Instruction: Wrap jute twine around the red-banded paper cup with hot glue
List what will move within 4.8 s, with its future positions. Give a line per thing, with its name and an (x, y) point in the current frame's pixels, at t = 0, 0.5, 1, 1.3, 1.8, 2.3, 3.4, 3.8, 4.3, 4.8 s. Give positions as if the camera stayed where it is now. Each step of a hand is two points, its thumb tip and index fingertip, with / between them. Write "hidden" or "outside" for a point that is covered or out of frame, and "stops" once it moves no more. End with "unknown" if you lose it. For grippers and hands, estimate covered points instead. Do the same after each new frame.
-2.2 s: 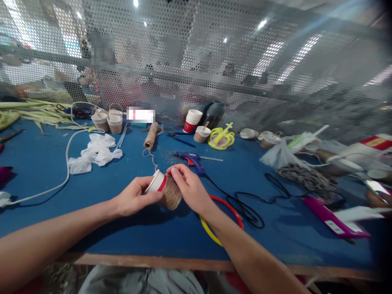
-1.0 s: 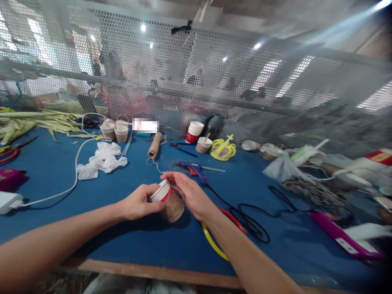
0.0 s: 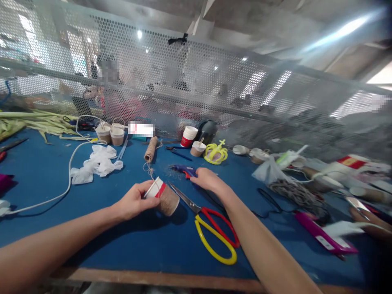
red-banded paper cup partly wrapped in twine: (164, 197) (162, 192) (159, 188) (157, 189) (156, 189) (157, 189) (160, 191) stops
blue hot glue gun: (189, 172) (198, 161) (192, 188) (191, 191) (189, 195) (191, 195) (196, 191) (194, 194) (196, 194) (198, 190)
left hand: (163, 200)/(164, 198) (160, 197)/(161, 198) (157, 192)/(160, 188) (158, 192)/(160, 189) (158, 192)/(160, 187) (157, 192)/(161, 189) (158, 198)/(160, 199) stops
right hand: (190, 170)/(190, 170) (191, 171)/(193, 171) (187, 195)/(186, 200) (186, 199)/(182, 201) (184, 203)/(182, 202) (187, 201)/(184, 202) (196, 200)/(185, 199) (191, 201)/(186, 204) (194, 201)/(186, 203) (193, 196)/(188, 200)

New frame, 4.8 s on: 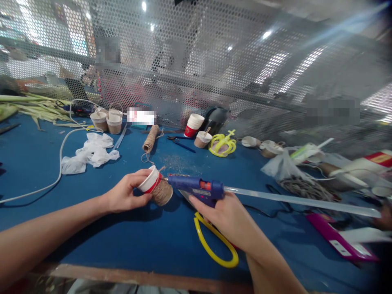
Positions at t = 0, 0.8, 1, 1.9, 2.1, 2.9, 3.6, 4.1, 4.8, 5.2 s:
red-banded paper cup partly wrapped in twine: (157, 186) (154, 184) (156, 186) (156, 185) (157, 185) (159, 187) (158, 193) (156, 191) (158, 196) (158, 196)
blue hot glue gun: (200, 187) (194, 195) (200, 188) (192, 162) (188, 162) (190, 164) (193, 168) stops
jute twine strand: (146, 160) (146, 160) (146, 160) (146, 160) (146, 160) (170, 171) (166, 176) (167, 176) (165, 175) (160, 171)
left hand: (153, 195)/(158, 195) (153, 193)/(159, 192) (153, 195)/(157, 194) (152, 193)/(155, 190) (152, 194)/(154, 192) (155, 194)/(159, 189) (154, 201)/(158, 195) (151, 198)/(158, 188) (152, 205)/(158, 203) (152, 204)/(157, 201)
right hand: (193, 193)/(187, 197) (191, 200)/(184, 204) (193, 194)/(186, 195) (189, 161)/(196, 170) (182, 157)/(189, 169) (175, 161)/(177, 165) (169, 167)/(170, 170) (171, 167)/(172, 170) (163, 173)/(165, 176) (161, 174)/(161, 178)

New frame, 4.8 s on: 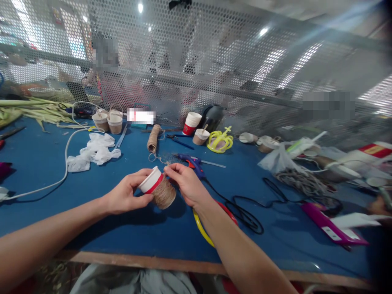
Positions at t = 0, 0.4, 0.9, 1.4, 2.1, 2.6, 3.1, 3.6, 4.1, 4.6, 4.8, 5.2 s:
red-banded paper cup partly wrapped in twine: (159, 188) (159, 188) (155, 170) (150, 176) (155, 188) (155, 187) (156, 190) (162, 205) (169, 246) (160, 196) (157, 187) (158, 188)
jute twine strand: (165, 169) (161, 165) (160, 155) (152, 160) (154, 166) (153, 165) (152, 166) (157, 171) (159, 179) (142, 162) stops
left hand: (154, 195)/(159, 194) (154, 195)/(158, 193) (151, 180)/(153, 171) (153, 180)/(153, 174) (155, 198)/(158, 187) (154, 191)/(157, 186) (155, 190)/(156, 190) (159, 212)/(160, 218) (167, 256)/(159, 263) (158, 198)/(161, 197) (155, 188)/(160, 185) (155, 193)/(160, 193)
right hand: (163, 167)/(165, 170) (161, 167)/(162, 172) (159, 173)/(160, 163) (150, 189)/(154, 168) (155, 176)/(157, 175) (154, 175)/(157, 175) (153, 176)/(155, 175) (152, 161)/(152, 165) (143, 150)/(142, 150) (161, 157)/(163, 157) (189, 159)/(189, 158) (173, 164)/(173, 170)

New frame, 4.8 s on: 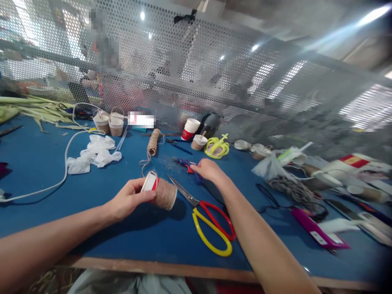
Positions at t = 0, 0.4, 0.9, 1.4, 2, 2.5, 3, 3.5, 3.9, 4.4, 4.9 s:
red-banded paper cup partly wrapped in twine: (160, 192) (160, 193) (165, 204) (165, 205) (166, 201) (159, 185) (162, 188) (157, 181) stops
blue hot glue gun: (189, 166) (189, 166) (189, 166) (189, 166) (189, 166) (190, 167) (199, 154) (192, 179) (189, 184) (187, 188) (187, 189)
jute twine strand: (145, 166) (145, 166) (145, 174) (142, 166) (126, 184) (144, 164) stops
left hand: (158, 192)/(162, 190) (158, 198)/(162, 198) (161, 214)/(156, 219) (161, 215)/(155, 221) (160, 211)/(154, 218) (155, 192)/(157, 195) (157, 196)/(159, 197) (155, 185)/(157, 185) (155, 186)/(157, 185) (154, 187)/(158, 181) (154, 189)/(158, 182)
right hand: (188, 164)/(188, 163) (174, 169)/(173, 174) (145, 168)/(146, 183) (134, 166)/(141, 189) (119, 172)/(124, 183) (190, 169)/(192, 172) (192, 166)/(193, 165) (182, 187)/(184, 192) (183, 192)/(180, 195) (183, 195)/(179, 195) (182, 197)/(181, 199)

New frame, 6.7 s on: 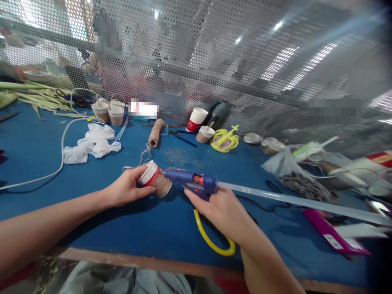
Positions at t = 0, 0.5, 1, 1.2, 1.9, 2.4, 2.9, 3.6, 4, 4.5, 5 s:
blue hot glue gun: (194, 181) (195, 181) (195, 183) (192, 185) (195, 180) (195, 175) (193, 182) (194, 178) (206, 156) (189, 153) (189, 155)
right hand: (189, 188)/(186, 191) (190, 190)/(187, 196) (189, 191)/(186, 196) (187, 193)/(183, 195) (189, 187)/(184, 191) (188, 183)/(186, 189) (186, 191)/(185, 197) (188, 185)/(185, 191) (197, 162)/(200, 168) (189, 152)/(192, 154) (143, 171)/(150, 174)

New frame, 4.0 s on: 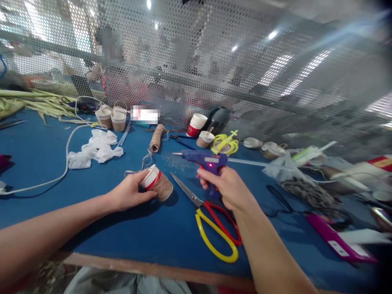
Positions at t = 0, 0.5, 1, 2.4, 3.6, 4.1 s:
blue hot glue gun: (206, 162) (189, 158) stops
jute twine strand: (145, 160) (145, 160) (144, 166) (165, 167) (167, 163) (148, 159)
left hand: (157, 193)/(158, 184) (156, 191)/(157, 182) (156, 196)/(162, 183) (158, 201)/(160, 189) (156, 193)/(157, 178) (136, 151)/(136, 161)
right hand: (198, 167)/(201, 173) (189, 157)/(192, 159) (145, 177)/(152, 179) (167, 169)/(168, 175) (161, 185)/(159, 171) (157, 187)/(161, 167)

